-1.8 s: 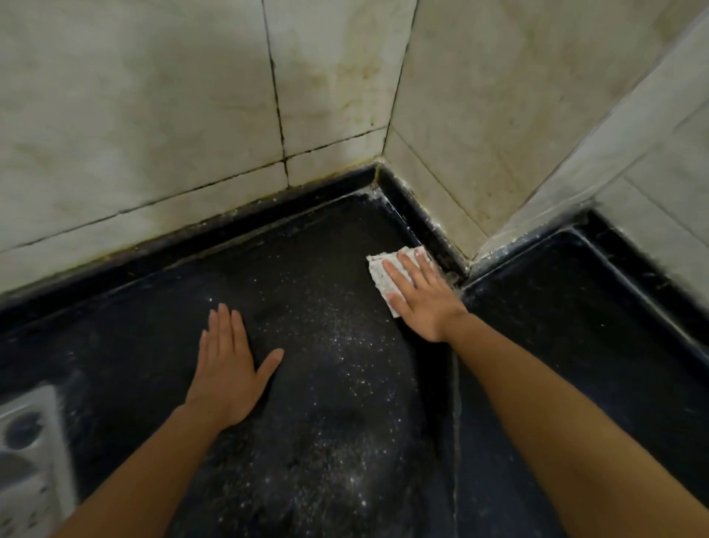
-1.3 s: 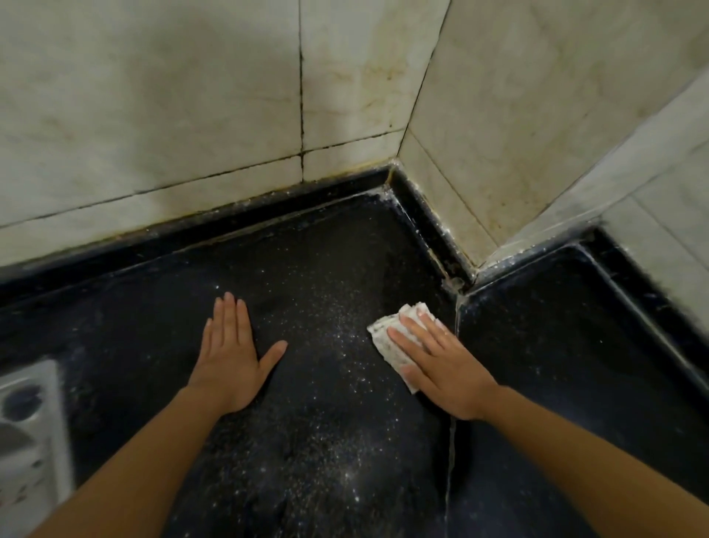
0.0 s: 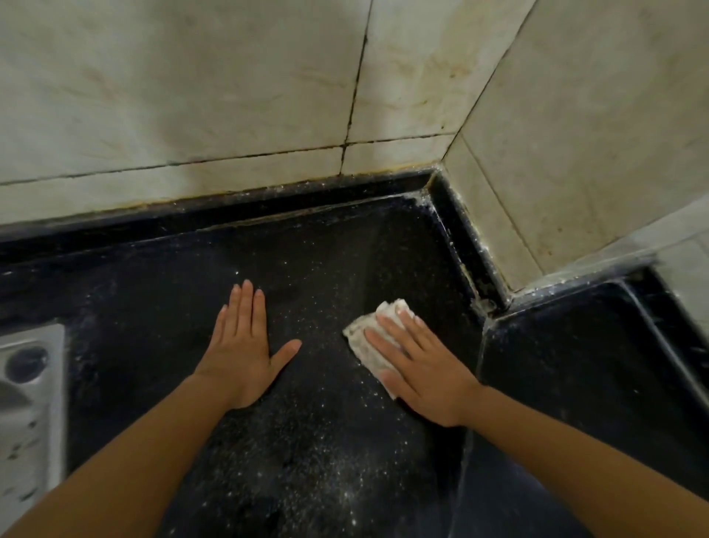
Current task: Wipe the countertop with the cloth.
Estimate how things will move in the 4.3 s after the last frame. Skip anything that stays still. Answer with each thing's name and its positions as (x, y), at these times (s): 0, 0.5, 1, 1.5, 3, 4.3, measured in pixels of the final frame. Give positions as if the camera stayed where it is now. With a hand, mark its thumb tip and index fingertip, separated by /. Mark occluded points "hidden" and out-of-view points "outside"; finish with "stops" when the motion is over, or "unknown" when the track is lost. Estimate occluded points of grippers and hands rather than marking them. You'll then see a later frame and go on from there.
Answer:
white cleaning cloth: (379, 342) (408, 216) (301, 247) (415, 229) (163, 331) (228, 249)
left hand: (300, 338)/(257, 287) (295, 334)/(255, 285) (298, 333)/(257, 285) (298, 336)/(256, 285) (106, 374)/(41, 348) (93, 373)/(26, 348)
right hand: (384, 368)/(371, 326) (394, 228)/(402, 202) (289, 263)/(292, 226) (399, 241)/(410, 216) (156, 356)/(146, 313) (215, 264)/(217, 230)

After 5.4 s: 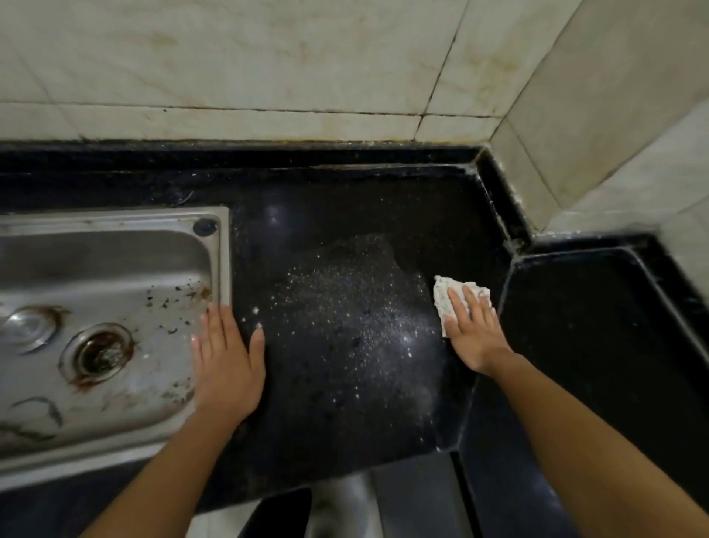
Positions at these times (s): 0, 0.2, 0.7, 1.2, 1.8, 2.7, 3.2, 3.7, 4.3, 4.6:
white cleaning cloth: (459, 302) (460, 349) (413, 421) (454, 278) (406, 332) (425, 403) (295, 421) (402, 324) (386, 317) (411, 259)
left hand: (258, 330)/(222, 304) (258, 382)/(216, 355) (263, 390)/(218, 361) (263, 390)/(216, 358) (263, 390)/(216, 361) (264, 394)/(217, 362) (252, 391)/(218, 358) (258, 390)/(216, 358) (240, 334)/(202, 311) (241, 334)/(209, 310)
right hand: (446, 314)/(452, 288) (451, 364)/(453, 331) (411, 441)/(405, 395) (437, 290)/(447, 269) (399, 350)/(396, 315) (410, 421)/(419, 392) (291, 450)/(289, 399) (376, 335)/(400, 311) (380, 336)/(386, 302) (401, 273)/(408, 248)

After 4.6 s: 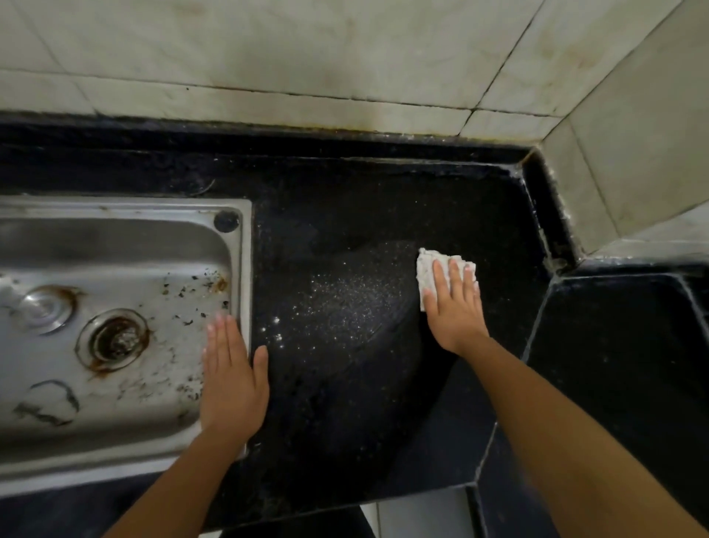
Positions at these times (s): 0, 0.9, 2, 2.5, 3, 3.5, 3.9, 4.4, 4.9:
white cleaning cloth: (443, 275) (371, 342) (344, 340) (368, 209) (319, 379) (344, 223) (297, 229) (292, 310) (284, 201)
left hand: (260, 348)/(228, 318) (253, 346)/(230, 317) (252, 345)/(230, 318) (249, 346)/(229, 317) stops
right hand: (431, 290)/(441, 261) (382, 364)/(365, 330) (358, 361)/(337, 331) (353, 225)/(356, 199) (337, 406)/(311, 373) (342, 237)/(337, 211) (294, 247)/(285, 219) (311, 324)/(280, 308) (277, 217)/(274, 188)

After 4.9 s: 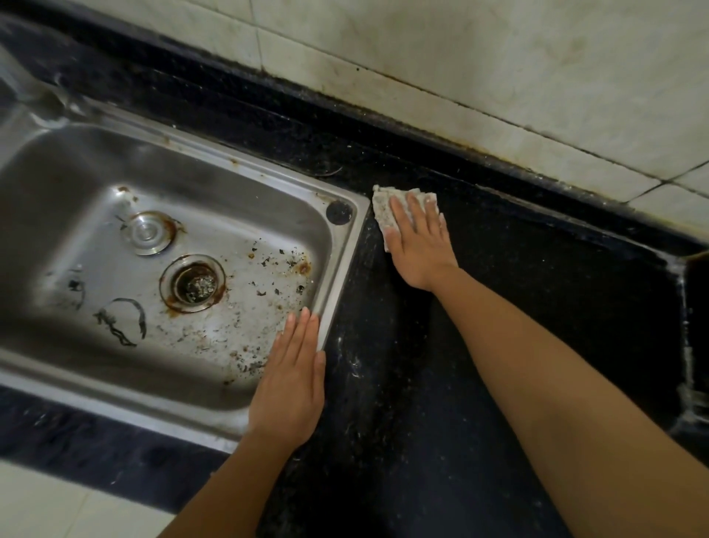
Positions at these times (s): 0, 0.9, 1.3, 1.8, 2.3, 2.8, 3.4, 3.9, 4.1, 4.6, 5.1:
white cleaning cloth: (403, 212) (349, 359) (311, 450) (388, 365) (337, 406) (370, 535) (323, 442) (380, 257) (392, 215) (357, 320) (254, 246)
left hand: (321, 352)/(314, 313) (252, 435)/(265, 371) (251, 447)/(260, 384) (240, 461)/(262, 384) (255, 448)/(263, 386) (254, 443)/(262, 387) (256, 439)/(262, 384) (278, 426)/(267, 360) (287, 420)/(273, 356) (288, 418)/(274, 358) (177, 300)/(170, 247)
right hand: (391, 226)/(397, 195) (336, 382)/(342, 337) (289, 486)/(308, 425) (369, 378)/(393, 342) (311, 429)/(340, 379) outside/(389, 502) (300, 486)/(318, 429) (360, 268)/(371, 237) (371, 226)/(384, 200) (342, 344)/(352, 301) (243, 259)/(260, 236)

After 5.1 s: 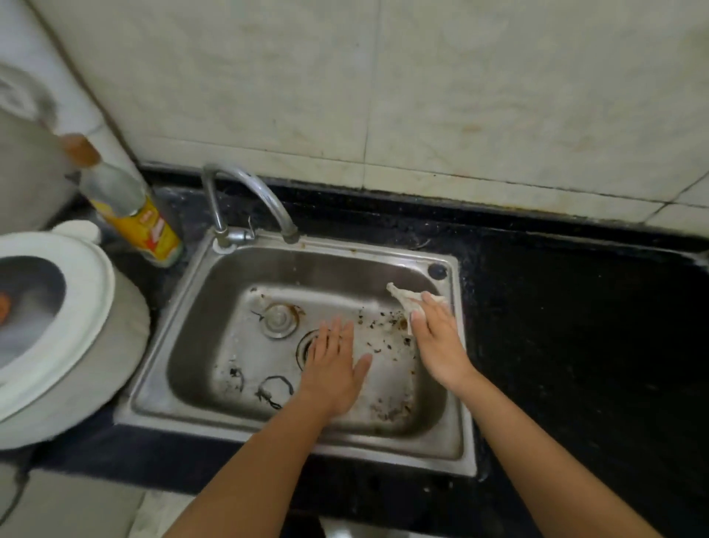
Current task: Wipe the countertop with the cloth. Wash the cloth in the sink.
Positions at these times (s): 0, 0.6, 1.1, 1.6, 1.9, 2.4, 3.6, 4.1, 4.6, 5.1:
white cleaning cloth: (414, 302) (286, 264) (279, 254) (289, 262) (298, 271) (296, 282) (295, 279) (286, 278) (295, 279) (293, 277)
left hand: (369, 351)/(348, 316) (261, 234)/(253, 200) (258, 250)/(252, 218) (272, 256)/(279, 248) (281, 261)/(290, 266) (278, 265)/(284, 269) (281, 249)/(291, 267) (280, 264)/(288, 269) (285, 268)/(285, 259) (275, 257)/(278, 260)
right hand: (415, 310)/(411, 295) (295, 264)/(290, 274) (285, 257)/(288, 277) (293, 263)/(289, 267) (310, 257)/(299, 263) (310, 280)/(316, 274) (306, 257)/(312, 264) (291, 271)/(295, 275) (299, 272)/(303, 264) (313, 256)/(308, 271)

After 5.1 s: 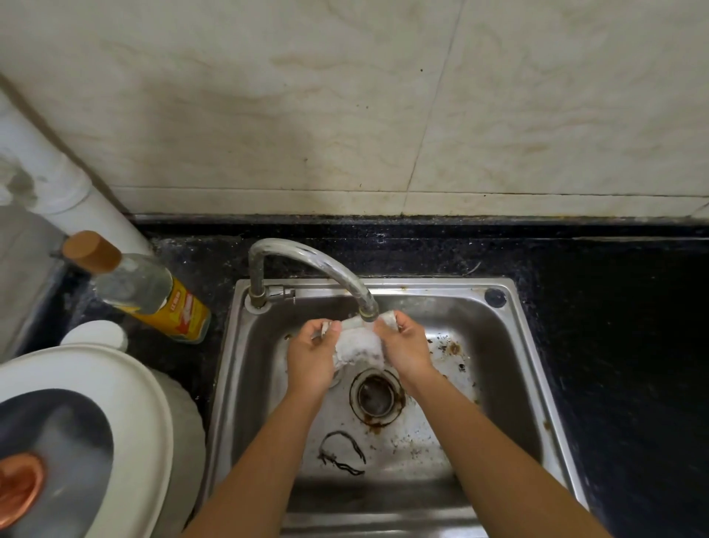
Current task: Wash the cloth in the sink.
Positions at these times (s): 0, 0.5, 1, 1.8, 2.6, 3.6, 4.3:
left hand: (336, 322)/(338, 324) (342, 338)/(335, 328) (339, 312)/(355, 327) (336, 305)/(344, 339) (339, 334)/(330, 312) (365, 349)/(366, 310) (330, 306)/(355, 328)
right hand: (375, 312)/(370, 328) (381, 308)/(370, 331) (394, 307)/(381, 338) (384, 316)/(389, 342) (373, 312)/(362, 318) (376, 331)/(371, 327) (351, 316)/(352, 338)

